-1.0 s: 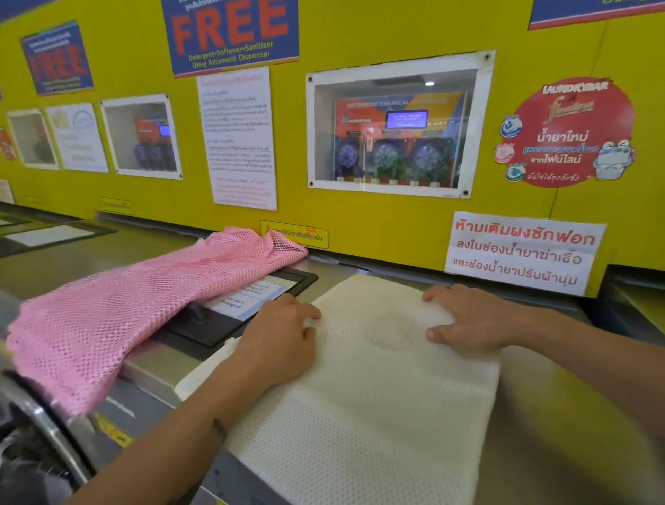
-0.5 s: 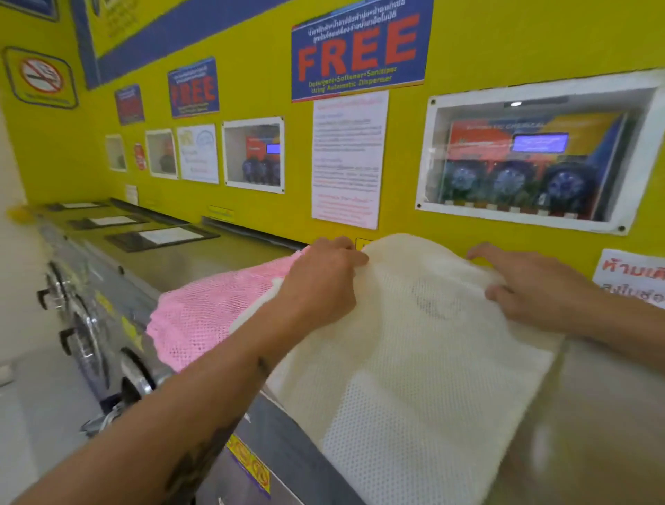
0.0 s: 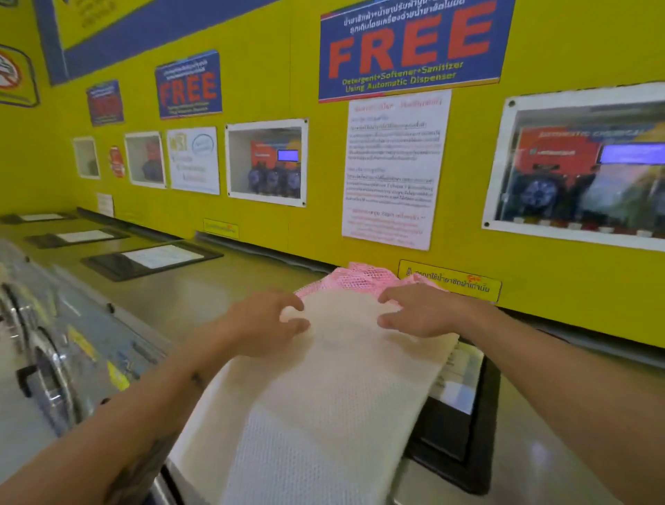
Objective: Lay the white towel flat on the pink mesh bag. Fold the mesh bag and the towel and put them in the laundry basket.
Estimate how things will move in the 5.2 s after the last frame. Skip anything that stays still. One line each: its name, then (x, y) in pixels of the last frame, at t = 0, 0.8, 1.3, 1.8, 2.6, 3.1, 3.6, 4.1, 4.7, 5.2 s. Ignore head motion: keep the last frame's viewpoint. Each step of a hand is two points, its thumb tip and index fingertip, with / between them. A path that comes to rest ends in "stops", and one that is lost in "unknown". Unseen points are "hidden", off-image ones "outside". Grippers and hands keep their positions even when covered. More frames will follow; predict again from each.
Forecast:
white towel: (322, 396) (301, 378) (279, 356) (292, 342) (314, 272) (356, 316) (380, 342) (301, 380) (260, 430) outside
pink mesh bag: (359, 280) (359, 280) (359, 280) (364, 295) (308, 334) (334, 322) (325, 329) (303, 340) (270, 361) outside
left hand: (306, 321)/(303, 308) (294, 310)/(291, 297) (207, 414)/(241, 374) (223, 470)/(238, 372) (254, 299)/(268, 294) (320, 265)/(319, 249) (301, 325)/(306, 294) (246, 311)/(233, 291) (211, 339)/(222, 300) outside
right hand: (378, 320)/(378, 300) (338, 316)/(348, 310) outside/(245, 391) (289, 467)/(240, 390) (378, 302)/(337, 265) (372, 281)/(372, 254) (336, 299)/(342, 256) (309, 310)/(337, 267) (307, 331)/(287, 294) outside

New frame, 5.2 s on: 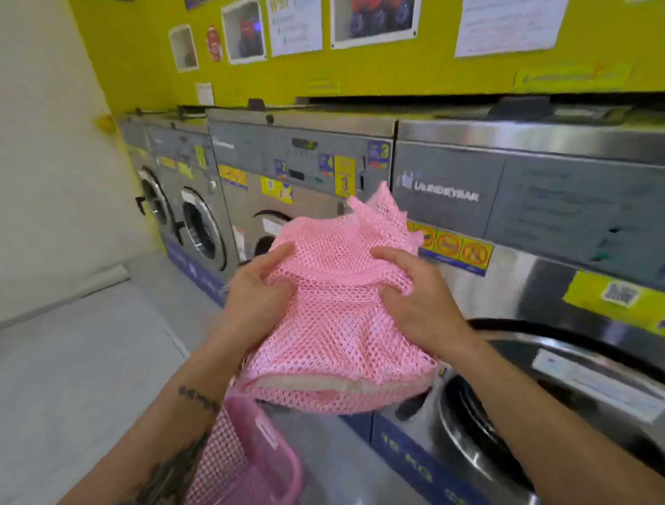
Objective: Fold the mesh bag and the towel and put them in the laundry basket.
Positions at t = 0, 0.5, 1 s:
white towel: (338, 384) outside outside
pink mesh bag: (335, 307) outside (175, 476)
left hand: (287, 283)/(293, 245) (173, 469)/(191, 416) (166, 474)/(180, 448)
right hand: (386, 289)/(369, 253) (278, 468)/(267, 432) (219, 479)/(219, 458)

